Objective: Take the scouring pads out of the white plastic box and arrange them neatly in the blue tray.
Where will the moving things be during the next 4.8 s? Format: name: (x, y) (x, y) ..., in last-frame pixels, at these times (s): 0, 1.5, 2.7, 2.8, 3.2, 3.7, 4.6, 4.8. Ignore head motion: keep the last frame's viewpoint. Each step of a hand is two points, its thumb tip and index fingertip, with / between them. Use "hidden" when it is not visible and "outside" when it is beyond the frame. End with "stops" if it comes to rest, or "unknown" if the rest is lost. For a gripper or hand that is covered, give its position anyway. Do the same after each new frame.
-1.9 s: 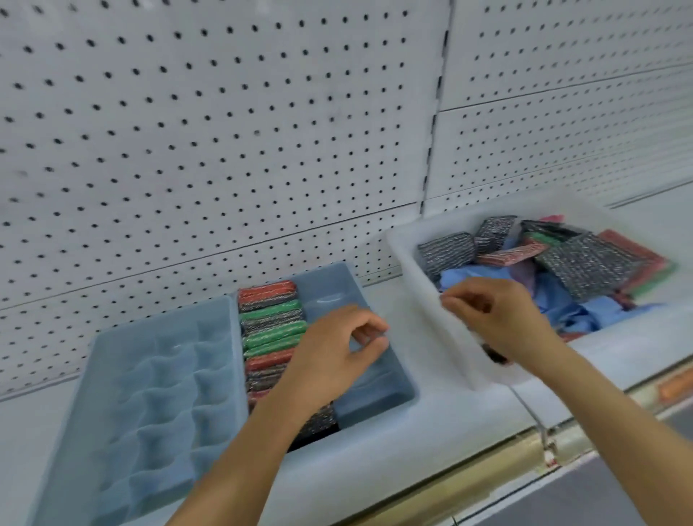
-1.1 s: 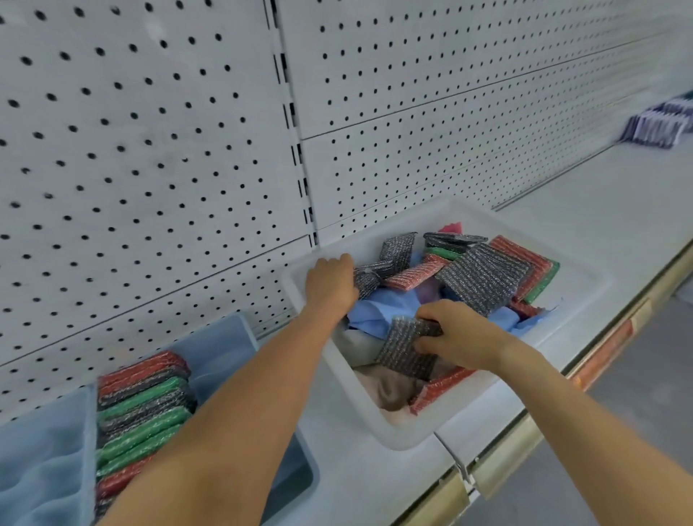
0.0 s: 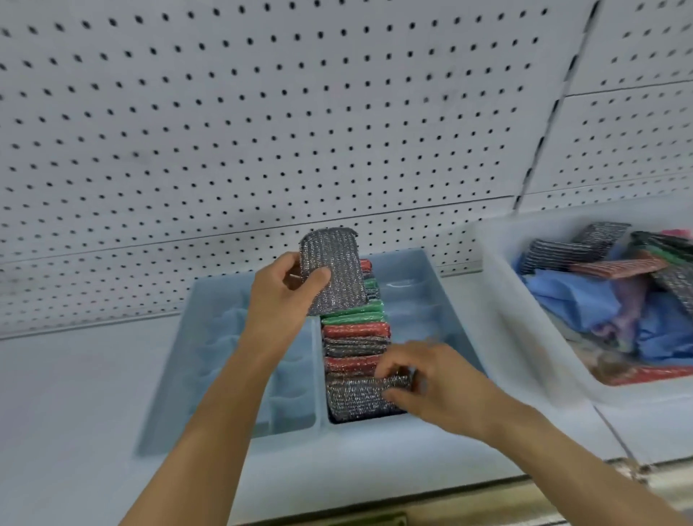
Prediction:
grey scouring pad: (332, 271) (410, 261) hidden hidden hidden (397, 259) stops
grey scouring pad: (363, 397) (367, 412) stops
grey scouring pad: (558, 256) (558, 256) (402, 261) (398, 265) (389, 271) (405, 265) stops
red scouring pad: (617, 267) (617, 267) (617, 267) (617, 267) (617, 267) (617, 267) (587, 257) (585, 227)
left hand: (326, 269)/(325, 265) (394, 250)/(402, 241) (371, 255)/(381, 248) (357, 254)/(376, 245) (367, 265)/(377, 249) (555, 279)/(545, 270) (569, 261)/(569, 254) (577, 232)/(562, 220)
right hand: (384, 391)/(379, 380) (474, 291)/(462, 285) (424, 257)/(422, 253) (414, 257)/(411, 253) (404, 265)/(400, 262) (584, 273)/(585, 255) outside outside

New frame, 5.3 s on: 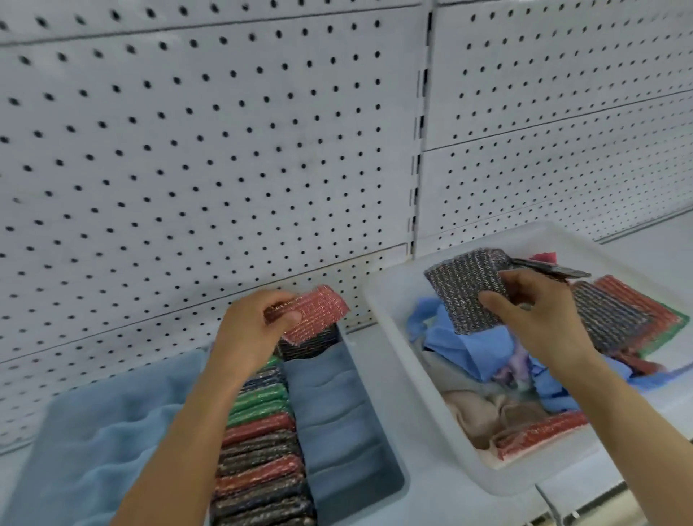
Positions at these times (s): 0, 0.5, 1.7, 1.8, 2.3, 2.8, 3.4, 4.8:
red scouring pad: (311, 312) (317, 336) (300, 339) (293, 343) (308, 339) stops
grey scouring pad: (469, 289) (425, 290) (303, 360) (295, 364) (302, 364) (316, 353) stops
grey scouring pad: (609, 314) (609, 314) (609, 314) (609, 314) (609, 314) (609, 314) (617, 324) (354, 332)
red scouring pad: (539, 434) (539, 434) (539, 434) (539, 434) (539, 434) (539, 434) (534, 420) (318, 376)
left hand: (299, 313)/(300, 296) (306, 327)/(308, 314) (262, 345)/(286, 336) (259, 347)/(286, 334) (274, 337)/(288, 315) (506, 362)/(509, 344) (509, 406)/(520, 390) (316, 380)/(315, 362)
right hand: (483, 295)/(485, 285) (446, 293)/(446, 284) (322, 345)/(309, 337) (319, 345)/(307, 343) (321, 358)/(307, 328) (571, 329)/(565, 309) (601, 317)/(606, 309) (390, 324)/(393, 314)

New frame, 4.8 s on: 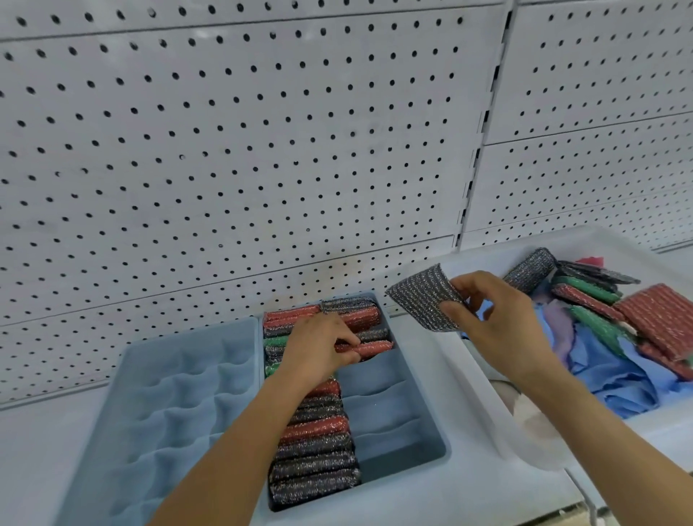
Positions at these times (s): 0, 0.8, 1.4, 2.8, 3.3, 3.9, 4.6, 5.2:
grey scouring pad: (427, 297) (403, 307) (365, 341) (374, 345) (347, 346) stops
red scouring pad: (366, 349) (363, 344) (346, 336) hidden (356, 334) stops
grey scouring pad: (531, 271) (531, 271) (531, 271) (531, 271) (536, 268) (533, 253) (317, 288) (300, 334)
red scouring pad: (588, 303) (588, 303) (588, 303) (588, 303) (578, 295) (588, 269) (375, 352) (355, 364)
left hand: (362, 354)/(360, 338) (350, 343)/(357, 331) (343, 335)/(345, 322) (384, 315)/(383, 299) (542, 283)/(529, 270) (545, 266)/(540, 246) (306, 295)/(295, 271) (282, 344)/(276, 318)
right hand: (444, 304)/(450, 293) (422, 311)/(420, 301) (393, 334)/(378, 326) (436, 314)/(428, 304) (601, 295)/(604, 302) (607, 276)/(604, 274) (384, 344)/(378, 336) (359, 346)/(353, 346)

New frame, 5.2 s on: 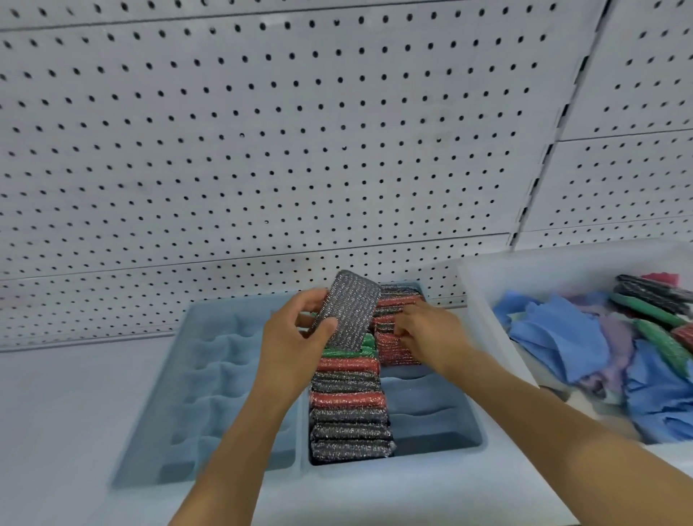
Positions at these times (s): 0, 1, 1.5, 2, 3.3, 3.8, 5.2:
grey scouring pad: (349, 310) (414, 359) (395, 353) stops
red scouring pad: (396, 347) (412, 336) stops
red scouring pad: (684, 336) (684, 336) outside outside (397, 363) hidden (405, 355)
green scouring pad: (663, 345) (663, 345) (663, 345) (671, 343) (335, 307) (424, 370) (401, 372)
left hand: (333, 316)/(330, 291) (414, 353)/(416, 337) (609, 341)/(612, 326) (678, 341)/(641, 327) (328, 305)/(312, 288) (423, 369)/(426, 338) (663, 344)/(659, 345)
right hand: (401, 331)/(395, 330) (520, 321)/(512, 315) outside outside (418, 358)/(417, 358) (471, 304)/(456, 295) outside

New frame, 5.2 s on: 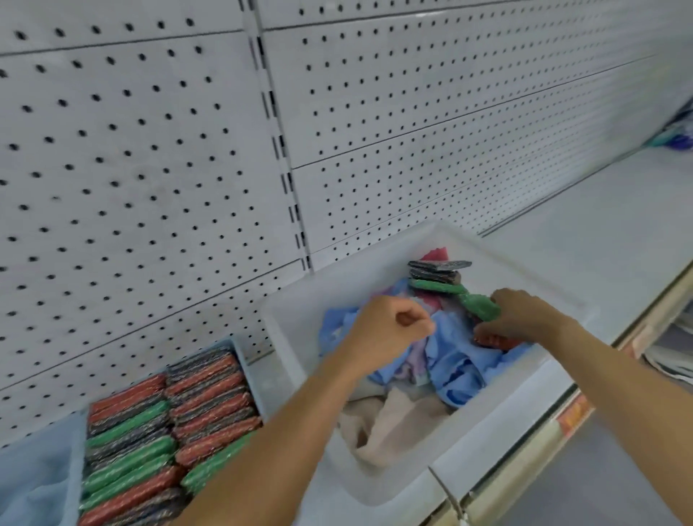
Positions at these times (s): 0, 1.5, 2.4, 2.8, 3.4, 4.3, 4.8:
green scouring pad: (480, 307) (230, 463) (218, 486) (187, 493) stops
red scouring pad: (500, 341) (127, 379) (117, 440) (190, 490) (215, 497) (230, 490) (230, 490)
left hand: (425, 328)/(425, 328) (100, 397)/(96, 385) (91, 452)/(87, 436) (190, 475)/(193, 445) (199, 475)/(203, 469) (325, 351)/(325, 335) (382, 316)/(381, 310)
right hand: (473, 333)/(495, 317) (240, 455)/(232, 448) (235, 461)/(227, 457) (197, 481)/(179, 447) (271, 507)/(249, 493) (392, 304)/(388, 303) (438, 283)/(430, 261)

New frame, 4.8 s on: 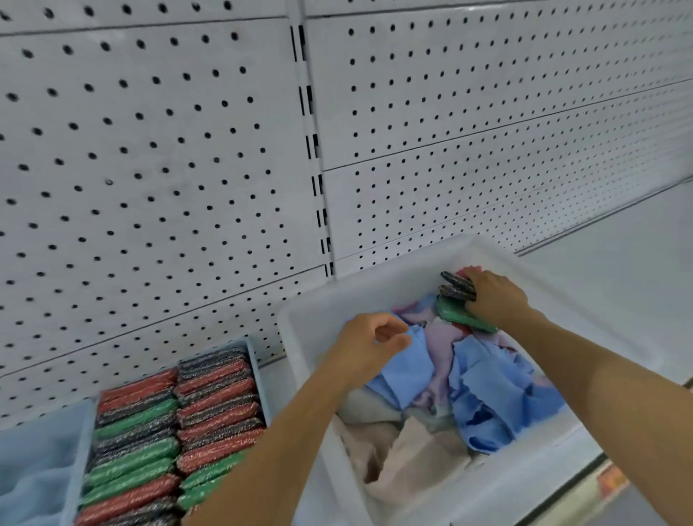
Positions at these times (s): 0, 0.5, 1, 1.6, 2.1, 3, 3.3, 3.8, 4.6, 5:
grey scouring pad: (458, 281) (397, 303) (265, 383) (102, 451) (183, 493) outside outside outside hidden hidden
grey scouring pad: (455, 293) (390, 316) (330, 333) outside (269, 503) (269, 503) (269, 503) (269, 503) hidden hidden
green scouring pad: (463, 314) (463, 314) (463, 314) (463, 314) (463, 314) (463, 314) (463, 314) (445, 297) outside outside
left hand: (405, 338)/(404, 331) (367, 291)/(387, 311) (243, 387)/(251, 369) (50, 471)/(31, 423) outside/(108, 498) (210, 485)/(220, 455) (310, 396)/(302, 357) (326, 365)/(298, 322) outside/(226, 503) outside/(225, 494)
right hand: (469, 304)/(461, 279) (388, 338)/(390, 294) (325, 353)/(336, 350) outside/(225, 513) outside/(195, 459) outside/(229, 521) (384, 352)/(381, 351) (469, 307)/(462, 292) outside outside

